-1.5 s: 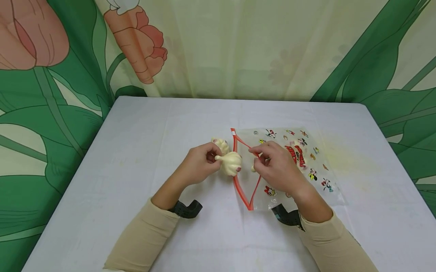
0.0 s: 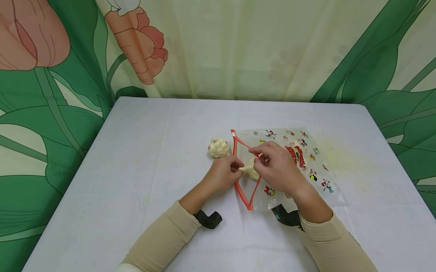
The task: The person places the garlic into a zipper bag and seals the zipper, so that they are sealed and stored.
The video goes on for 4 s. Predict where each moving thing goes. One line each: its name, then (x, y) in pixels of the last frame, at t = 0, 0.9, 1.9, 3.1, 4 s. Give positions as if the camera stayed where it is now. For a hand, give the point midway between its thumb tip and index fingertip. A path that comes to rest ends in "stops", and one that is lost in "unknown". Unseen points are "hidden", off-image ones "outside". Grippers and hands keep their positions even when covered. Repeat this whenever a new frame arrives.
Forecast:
left hand: (245, 171) (254, 170) (262, 175) (264, 175) (240, 161)

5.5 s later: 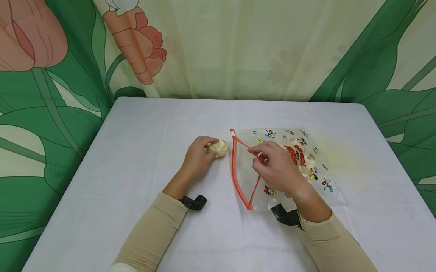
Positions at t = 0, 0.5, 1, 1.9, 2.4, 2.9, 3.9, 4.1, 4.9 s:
white garlic bulb: (219, 149) (218, 149) (217, 150) (222, 155) (234, 161) (236, 162) (246, 163) (248, 163) (253, 162)
left hand: (218, 147) (217, 148) (216, 149) (220, 153) (232, 158) (235, 159) (247, 162) (249, 162) (255, 163)

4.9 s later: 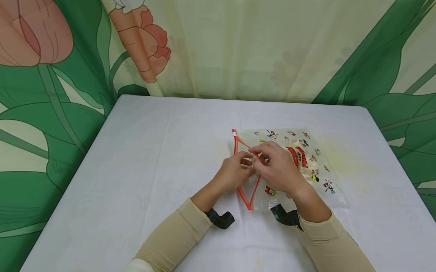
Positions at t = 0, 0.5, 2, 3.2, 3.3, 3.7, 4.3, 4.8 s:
clear cartoon-print bag with red zipper: (286, 168) (286, 168) (285, 169) (280, 163) (280, 163) (280, 164) stops
left hand: (258, 163) (260, 165) (234, 138) (225, 141) (225, 142) (225, 145) (227, 149) (233, 153)
right hand: (255, 156) (256, 156) (253, 162) (257, 160) (257, 160) (255, 161) (258, 157) (239, 156)

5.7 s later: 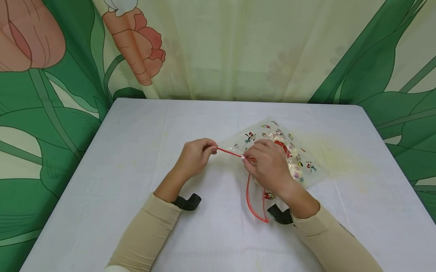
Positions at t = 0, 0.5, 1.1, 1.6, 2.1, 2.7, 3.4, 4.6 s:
clear cartoon-print bag with red zipper: (271, 162) (261, 152) (250, 141) stops
left hand: (219, 149) (211, 146) (200, 146) (199, 146) (199, 148) (200, 151) (200, 150) (197, 148)
right hand: (247, 158) (255, 159) (266, 160) (268, 163) (264, 162) (268, 157) (267, 155) (263, 162)

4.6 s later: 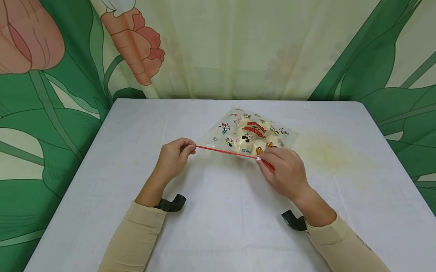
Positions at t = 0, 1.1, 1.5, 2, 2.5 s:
right hand: (261, 160) (270, 158) (268, 153) (260, 155) (264, 162)

